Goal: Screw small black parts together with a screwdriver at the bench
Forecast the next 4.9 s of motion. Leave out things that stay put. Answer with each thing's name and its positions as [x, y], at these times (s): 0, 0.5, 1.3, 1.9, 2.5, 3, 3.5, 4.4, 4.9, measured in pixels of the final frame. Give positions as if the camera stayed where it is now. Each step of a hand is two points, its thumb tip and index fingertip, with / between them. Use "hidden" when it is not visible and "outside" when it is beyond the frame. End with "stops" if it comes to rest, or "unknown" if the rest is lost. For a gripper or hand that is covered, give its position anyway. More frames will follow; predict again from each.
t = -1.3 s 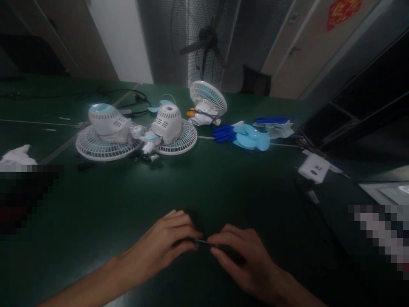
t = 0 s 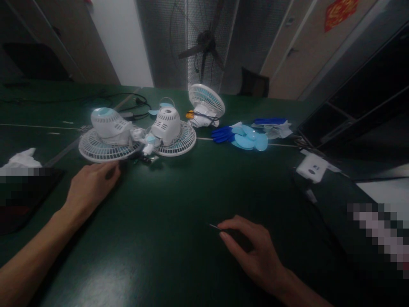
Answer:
small black-handled screwdriver: [229, 232] [223, 239] [222, 246] [230, 233] [231, 232] [230, 230] [229, 230] [229, 231] [226, 239]
small black plastic part: [112, 171] [173, 212] [188, 235] [180, 205] [114, 169] hidden hidden [125, 165] [193, 236]
left hand: [121, 171]/[119, 165] [179, 214]/[180, 215] [191, 239]/[201, 229] [174, 209]/[182, 206] [118, 171]/[118, 162] [126, 167]/[123, 161] [121, 167]/[122, 160] [125, 168]/[124, 162] [198, 245]/[210, 227]
right hand: [225, 235]/[220, 232] [219, 241]/[214, 238] [219, 246]/[210, 245] [225, 235]/[220, 230] [225, 234]/[221, 230] [225, 233]/[220, 229] [224, 232]/[220, 229] [224, 233]/[218, 229] [219, 240]/[213, 237]

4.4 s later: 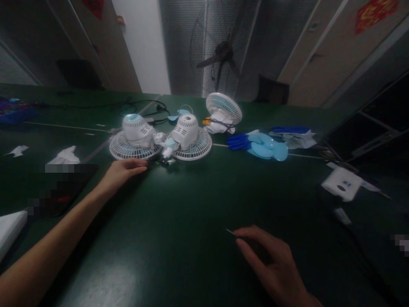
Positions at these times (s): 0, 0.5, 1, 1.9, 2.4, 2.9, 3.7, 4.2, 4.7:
small black-handled screwdriver: [247, 241] [242, 249] [239, 257] [244, 245] [243, 244] [242, 245] [242, 243] [242, 245] [240, 249]
small black plastic part: [147, 165] [208, 241] [202, 241] [177, 192] [155, 177] [156, 177] [157, 176] [158, 176] [193, 220]
left hand: [147, 169]/[145, 163] [214, 251]/[225, 234] [205, 247]/[220, 228] [172, 194]/[178, 190] [148, 181]/[147, 175] [148, 172]/[146, 172] [156, 176]/[155, 175] [154, 179]/[158, 176] [193, 226]/[202, 218]
right hand: [241, 242]/[235, 237] [235, 249]/[229, 245] [234, 256]/[226, 253] [238, 247]/[232, 243] [239, 248]/[234, 244] [238, 247]/[232, 244] [239, 248]/[232, 243] [237, 247]/[231, 243] [233, 248]/[227, 246]

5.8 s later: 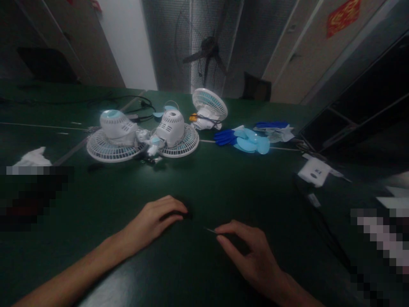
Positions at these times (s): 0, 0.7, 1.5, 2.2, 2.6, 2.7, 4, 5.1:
small black plastic part: [184, 214] [139, 170] [142, 171] [140, 171] [140, 171] [140, 171] [187, 217] [195, 229]
left hand: [180, 218]/[188, 214] [130, 172]/[131, 162] [144, 173]/[146, 164] [140, 170]/[141, 166] [139, 171]/[141, 168] [139, 171]/[140, 168] [188, 215]/[192, 218] [198, 237]/[205, 229]

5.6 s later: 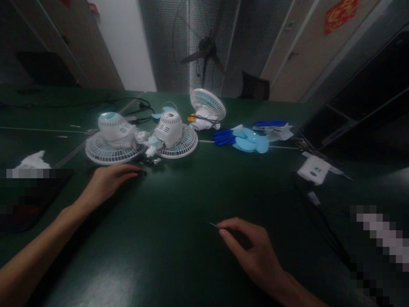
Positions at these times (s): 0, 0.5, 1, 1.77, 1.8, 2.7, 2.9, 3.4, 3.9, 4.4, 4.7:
small black-handled screwdriver: [230, 232] [228, 232] [228, 231] [228, 231] [228, 232] [225, 244] [225, 243] [224, 245] [231, 230] stops
small black plastic part: [140, 174] [137, 174] [136, 174] [135, 174] [135, 174] [190, 231] [191, 232] [190, 233] [184, 213] [137, 172] [138, 170]
tiny green circuit board: hidden hidden hidden hidden hidden [196, 232] [196, 233] [196, 234] [175, 215] [158, 199] [160, 199]
left hand: [138, 176]/[139, 170] [139, 175]/[140, 171] [140, 176]/[139, 171] [136, 176]/[135, 171] [136, 176]/[135, 171] [196, 240]/[202, 231] [197, 240]/[202, 232] [198, 243]/[201, 235] [185, 219]/[189, 213] [143, 179]/[143, 170] [160, 200]/[162, 201]
right hand: [224, 233]/[218, 232] [223, 233]/[218, 232] [223, 233]/[217, 232] [222, 234]/[217, 233] [222, 234]/[217, 233] [216, 243]/[211, 243] [217, 243]/[211, 244] [218, 244]/[211, 245] [225, 232]/[219, 229] stops

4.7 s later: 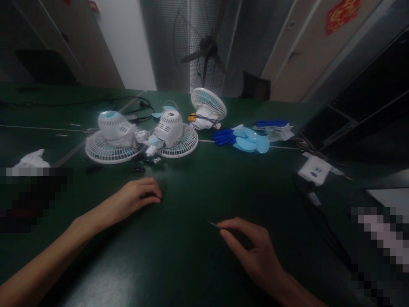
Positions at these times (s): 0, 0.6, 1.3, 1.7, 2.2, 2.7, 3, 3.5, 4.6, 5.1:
small black-handled screwdriver: [230, 231] [229, 232] [229, 232] [229, 232] [229, 232] [228, 235] [226, 244] [249, 271] [251, 225] [249, 225]
small black plastic part: [139, 170] [139, 170] [139, 169] [140, 169] [141, 170] [160, 188] [191, 232] [192, 233] [213, 239] [127, 169]
tiny green circuit board: [160, 199] [137, 165] hidden hidden hidden [163, 188] hidden hidden hidden hidden
left hand: [160, 200]/[162, 200] [133, 170]/[132, 163] [138, 171]/[139, 166] [142, 172]/[141, 167] [141, 172]/[142, 167] [162, 193]/[165, 187] [199, 240]/[203, 235] [197, 241]/[201, 234] [216, 248]/[216, 248] [132, 170]/[131, 169]
right hand: [225, 232]/[219, 231] [224, 233]/[218, 231] [223, 233]/[217, 231] [223, 234]/[217, 232] [223, 234]/[218, 232] [221, 237]/[215, 234] [219, 244]/[212, 244] [247, 285]/[233, 266] [238, 226]/[235, 224] [237, 227]/[235, 225]

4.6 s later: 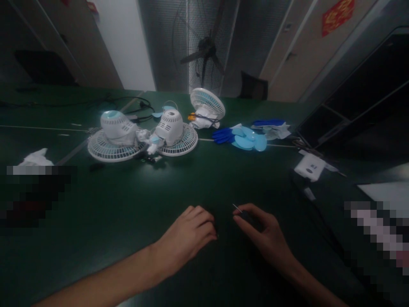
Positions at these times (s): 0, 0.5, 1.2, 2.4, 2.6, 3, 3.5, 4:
small black-handled screwdriver: [248, 217] [247, 217] [246, 217] [246, 218] [245, 218] [234, 233] [233, 238] [228, 237]
small black plastic part: [212, 230] [129, 166] hidden hidden hidden [198, 226] [198, 229] [198, 232]
left hand: [215, 239]/[216, 239] [134, 167]/[133, 167] [113, 167]/[113, 161] [117, 168]/[115, 163] [120, 168]/[118, 167] [204, 232]/[206, 229] [202, 235]/[209, 228] [205, 239]/[210, 233]
right hand: [236, 218]/[234, 217] [235, 219]/[233, 218] [236, 218]/[233, 218] [235, 218]/[232, 218] [235, 218]/[232, 219] [227, 235]/[223, 230] [226, 240]/[223, 238] [221, 240]/[217, 238]

